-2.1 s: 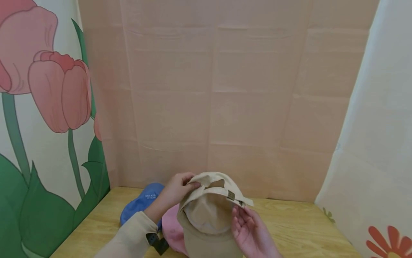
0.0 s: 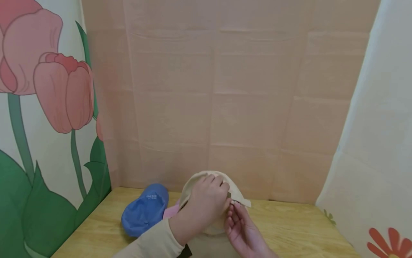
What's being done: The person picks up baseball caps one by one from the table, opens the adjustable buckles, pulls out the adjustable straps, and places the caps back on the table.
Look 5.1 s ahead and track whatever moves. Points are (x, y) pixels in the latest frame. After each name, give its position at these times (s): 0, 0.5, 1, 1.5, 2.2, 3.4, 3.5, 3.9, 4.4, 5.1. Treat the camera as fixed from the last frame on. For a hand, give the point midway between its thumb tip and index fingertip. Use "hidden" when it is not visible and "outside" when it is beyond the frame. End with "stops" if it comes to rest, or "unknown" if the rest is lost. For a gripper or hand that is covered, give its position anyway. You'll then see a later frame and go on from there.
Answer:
left hand: (237, 194) (235, 198) (236, 203) (235, 203) (233, 202) (239, 195) (240, 195) (237, 196) stops

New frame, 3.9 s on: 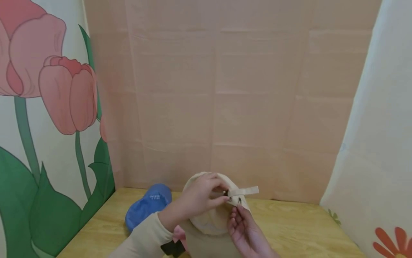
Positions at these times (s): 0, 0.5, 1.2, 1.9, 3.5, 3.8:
left hand: (239, 195) (236, 194) (237, 196) (230, 194) (238, 194) (238, 195)
right hand: (249, 206) (245, 205) (241, 201) (243, 200) (247, 202) (247, 202)

